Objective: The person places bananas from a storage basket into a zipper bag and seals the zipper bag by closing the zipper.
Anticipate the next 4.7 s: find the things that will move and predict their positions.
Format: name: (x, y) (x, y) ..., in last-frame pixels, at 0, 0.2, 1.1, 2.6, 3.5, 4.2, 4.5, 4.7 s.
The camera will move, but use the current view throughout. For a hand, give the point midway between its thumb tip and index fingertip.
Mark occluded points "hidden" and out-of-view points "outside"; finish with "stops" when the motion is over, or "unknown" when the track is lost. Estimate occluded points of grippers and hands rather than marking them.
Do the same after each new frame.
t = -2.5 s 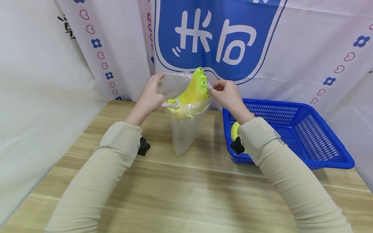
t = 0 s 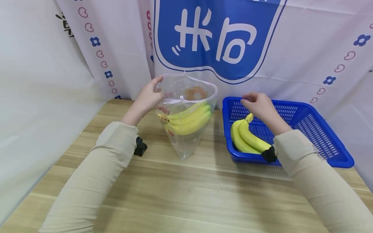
yellow banana bunch: (247, 137) (247, 137) (248, 138) (252, 132) (252, 134) stops
right hand: (236, 99) (241, 110) (244, 134) (249, 130) (249, 128) (252, 131) (255, 130) (257, 131)

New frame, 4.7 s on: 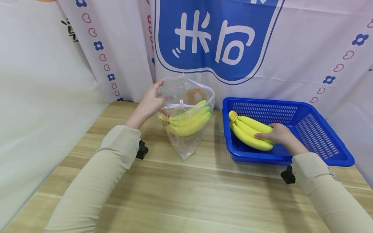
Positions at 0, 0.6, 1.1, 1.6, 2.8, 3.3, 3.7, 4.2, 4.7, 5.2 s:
clear plastic zipper bag: (185, 115) (186, 115) (186, 116) (187, 116) (188, 122) stops
yellow banana bunch: (251, 132) (256, 131) (257, 106) (249, 86) (200, 91) (198, 93) (197, 96) (193, 96) (190, 97) (190, 97)
left hand: (159, 89) (159, 90) (160, 90) (160, 90) (166, 90) (166, 93) (165, 94) (162, 94) (159, 95) (158, 95)
right hand: (257, 131) (265, 123) (269, 102) (261, 78) (210, 76) (206, 78) (204, 82) (201, 80) (203, 76) (205, 104)

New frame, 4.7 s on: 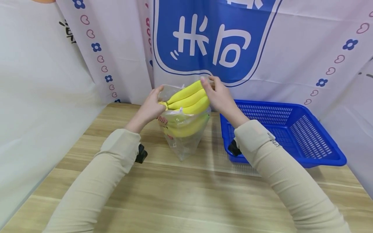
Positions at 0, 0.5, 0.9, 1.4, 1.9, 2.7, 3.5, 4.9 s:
clear plastic zipper bag: (184, 122) (184, 123) (183, 123) (184, 121) (187, 121) (187, 121) (188, 119) (188, 114)
yellow banana bunch: (189, 98) (188, 99) (187, 98) (187, 93) (187, 91) (189, 94) (190, 92) (189, 108)
right hand: (201, 78) (203, 105) (201, 105) (203, 94) (203, 92) (203, 96) (206, 89) (205, 93)

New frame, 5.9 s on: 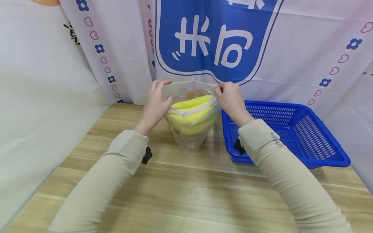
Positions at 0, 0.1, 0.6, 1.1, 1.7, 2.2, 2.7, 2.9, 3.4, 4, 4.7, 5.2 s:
banana bunch with green tips: (193, 127) (193, 128) (195, 128) (194, 127) (193, 128) (190, 130) (191, 131) (191, 133) (191, 134) stops
yellow banana bunch: (192, 110) (192, 110) (197, 110) (194, 109) (192, 108) (188, 111) (189, 113) (190, 116) (191, 118) stops
left hand: (167, 89) (170, 91) (180, 111) (171, 101) (167, 96) (160, 92) (168, 93) (170, 93) (172, 94) (171, 95) (168, 96) (173, 98)
right hand: (213, 93) (215, 92) (219, 93) (213, 86) (209, 88) (198, 89) (178, 91) (174, 92) (173, 96) (173, 99) (177, 101) (176, 99)

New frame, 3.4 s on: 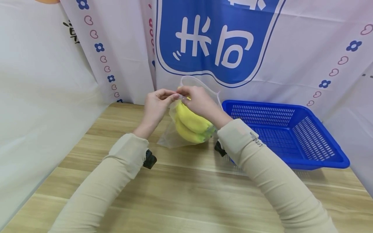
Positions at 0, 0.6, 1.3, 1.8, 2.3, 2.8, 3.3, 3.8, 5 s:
left hand: (173, 94) (171, 95) (168, 96) (174, 98) (171, 97) (177, 98) (172, 97) (171, 98) (176, 108)
right hand: (174, 96) (174, 99) (177, 101) (177, 99) (180, 101) (181, 99) (178, 102) (181, 100) (189, 105)

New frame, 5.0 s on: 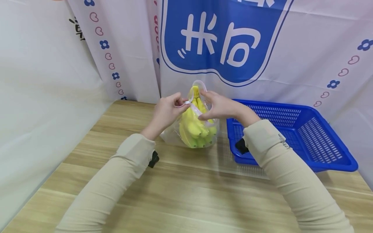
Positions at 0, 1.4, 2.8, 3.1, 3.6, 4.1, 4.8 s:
left hand: (180, 107) (180, 103) (174, 99) (173, 97) (176, 100) (178, 104) (175, 105)
right hand: (193, 104) (184, 104) (193, 98) (198, 89) (202, 97) (204, 100) (208, 99)

